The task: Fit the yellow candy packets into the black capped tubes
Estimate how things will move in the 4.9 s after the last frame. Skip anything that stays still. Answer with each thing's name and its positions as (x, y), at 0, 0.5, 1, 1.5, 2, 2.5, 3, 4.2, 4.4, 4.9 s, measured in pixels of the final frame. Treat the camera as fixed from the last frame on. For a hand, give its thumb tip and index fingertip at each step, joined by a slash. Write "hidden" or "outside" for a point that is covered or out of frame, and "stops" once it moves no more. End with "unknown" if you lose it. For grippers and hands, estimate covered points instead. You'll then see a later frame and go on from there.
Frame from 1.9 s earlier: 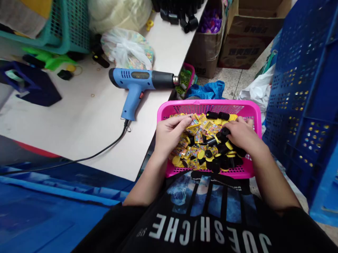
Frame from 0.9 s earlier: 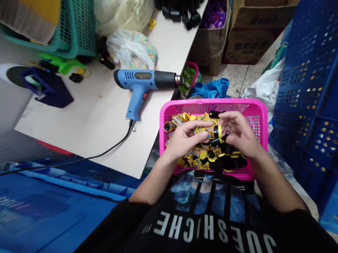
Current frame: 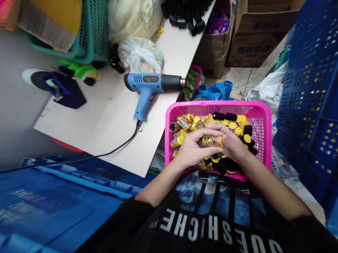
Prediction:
yellow printed candy wrapper: hidden (208, 121) (207, 121) (209, 121) (198, 116) (200, 122) (205, 123) (209, 134) (208, 135) (194, 136)
black tube with yellow cap: hidden hidden hidden hidden hidden (221, 135) (220, 125) (214, 133) (214, 135) (199, 136)
left hand: (224, 150)/(220, 136) (192, 138)/(195, 130) (193, 123)/(194, 124) (210, 125)/(203, 116) (199, 118)/(190, 117) (198, 120)/(197, 116) (198, 120)/(201, 116) (221, 143)/(218, 128) (222, 145)/(218, 130) (205, 144)/(205, 133)
right hand: (221, 134)/(206, 127) (211, 123)/(214, 124) (213, 121)/(214, 124) (215, 121)/(214, 122) (223, 117)/(228, 117) (224, 139)/(218, 133) (223, 129)/(221, 121) (219, 129)/(210, 123) (221, 133)/(212, 125) (229, 114)/(231, 113)

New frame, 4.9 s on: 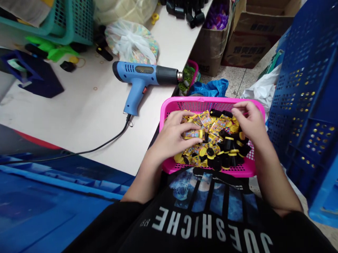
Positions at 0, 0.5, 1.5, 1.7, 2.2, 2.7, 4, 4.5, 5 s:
yellow printed candy wrapper: hidden hidden (204, 122) (205, 122) (208, 124) (212, 126) hidden hidden hidden
black tube with yellow cap: hidden hidden (225, 136) (229, 140) (226, 126) (221, 126) hidden hidden hidden
left hand: (203, 141)/(203, 130) (199, 128)/(202, 122) (206, 122)/(207, 116) (208, 125)/(208, 113) (204, 119)/(204, 117) (214, 127)/(214, 118) (192, 121)/(192, 115) (198, 115)/(196, 115) (207, 121)/(206, 114)
right hand: (227, 112)/(229, 112) (227, 115)/(227, 118) (224, 143)/(226, 133) (222, 142)/(219, 134) (230, 128)/(231, 121) (220, 132)/(225, 122) (215, 123)/(215, 123) (213, 118)/(212, 121) (228, 119)/(218, 117)

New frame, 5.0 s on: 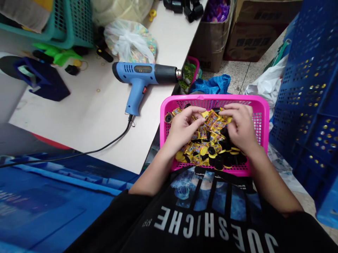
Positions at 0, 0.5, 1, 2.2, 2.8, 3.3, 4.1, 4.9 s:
yellow printed candy wrapper: (203, 116) (213, 116) (206, 115) (207, 128) (213, 131) (210, 129) stops
black tube with yellow cap: hidden hidden (228, 134) (221, 130) (219, 132) (216, 130) (216, 133) (219, 131)
left hand: (206, 119)/(205, 112) (216, 120)/(210, 117) (208, 118)/(201, 107) (218, 135)/(216, 120) (224, 139)/(221, 126) (217, 129)/(216, 125) (211, 132)/(216, 127) (217, 138)/(219, 125)
right hand: (229, 117)/(218, 115) (215, 118)/(220, 106) (227, 135)/(231, 132) (221, 137)/(222, 114) (227, 126)/(210, 122) (216, 139)/(215, 121) (216, 141)/(216, 126) (233, 122)/(226, 122)

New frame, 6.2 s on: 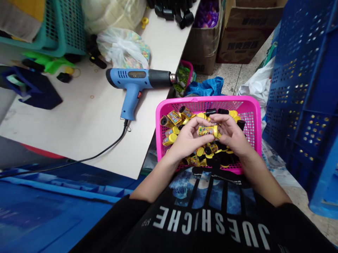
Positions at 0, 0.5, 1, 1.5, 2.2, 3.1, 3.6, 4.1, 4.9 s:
yellow printed candy wrapper: hidden hidden (203, 120) (213, 114) (208, 119) (210, 123) (212, 127) (212, 128) (183, 120)
black tube with yellow cap: hidden hidden hidden hidden (230, 133) (223, 122) (220, 126) (218, 127) (190, 119)
left hand: (214, 136)/(211, 125) (195, 121)/(192, 111) (204, 123)/(203, 119) (213, 114)/(206, 105) (206, 117)/(204, 115) (208, 118)/(210, 115) (224, 132)/(222, 120) (227, 135)/(222, 123) (198, 125)/(195, 113)
right hand: (216, 135)/(213, 121) (214, 125)/(218, 127) (211, 129)/(214, 117) (221, 111)/(222, 101) (234, 129)/(227, 129) (218, 130)/(221, 117) (227, 114)/(208, 116) (226, 120)/(208, 117) (216, 113)/(213, 113)

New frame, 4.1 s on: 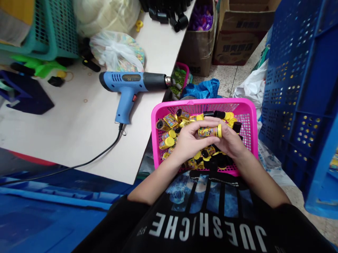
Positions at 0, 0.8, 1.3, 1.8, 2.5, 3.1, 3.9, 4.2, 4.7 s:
yellow printed candy wrapper: (208, 131) (178, 124) hidden hidden hidden hidden hidden hidden hidden
black tube with yellow cap: (214, 131) (186, 123) hidden hidden hidden hidden hidden hidden hidden
yellow printed candy wrapper: hidden hidden hidden (207, 124) (195, 120) (203, 128) (206, 131) (207, 132) (207, 141)
black tube with yellow cap: hidden hidden hidden hidden (219, 145) (217, 129) (215, 131) (213, 132) (213, 142)
left hand: (222, 139)/(217, 126) (194, 129)/(191, 117) (182, 122)/(183, 115) (209, 126)/(203, 125) (201, 119)/(198, 113) (202, 123)/(203, 120) (215, 138)/(213, 126) (216, 142)/(214, 126) (219, 151)/(219, 135)
right hand: (221, 123)/(204, 120) (211, 117)/(209, 116) (220, 128)/(219, 128) (205, 126)/(215, 134) (219, 148)/(217, 141) (218, 133)/(221, 123) (224, 125)/(208, 120) (220, 127)/(207, 122) (216, 140)/(209, 130)

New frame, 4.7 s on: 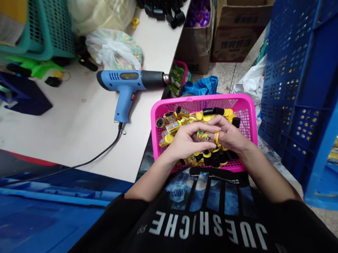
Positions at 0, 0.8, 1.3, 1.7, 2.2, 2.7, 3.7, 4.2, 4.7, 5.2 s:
yellow printed candy wrapper: hidden hidden (212, 130) (212, 124) (201, 122) (202, 123) (205, 129) (206, 134) (197, 128) hidden
black tube with yellow cap: hidden hidden hidden hidden (222, 124) (216, 122) (211, 128) (212, 134) (204, 127) hidden
left hand: (219, 146)/(218, 131) (179, 120)/(177, 112) (209, 130)/(204, 115) (208, 123)/(205, 115) (200, 120)/(198, 116) (198, 119)/(199, 118) (215, 133)/(212, 122) (219, 140)/(215, 127) (201, 134)/(202, 119) (188, 120)/(189, 109)
right hand: (215, 135)/(208, 126) (217, 128)/(214, 124) (215, 141)/(213, 143) (222, 112)/(220, 103) (220, 127)/(220, 119) (216, 126)/(216, 117) (217, 119)/(202, 118) (215, 127)/(203, 123) (226, 111)/(215, 114) (211, 124)/(216, 121)

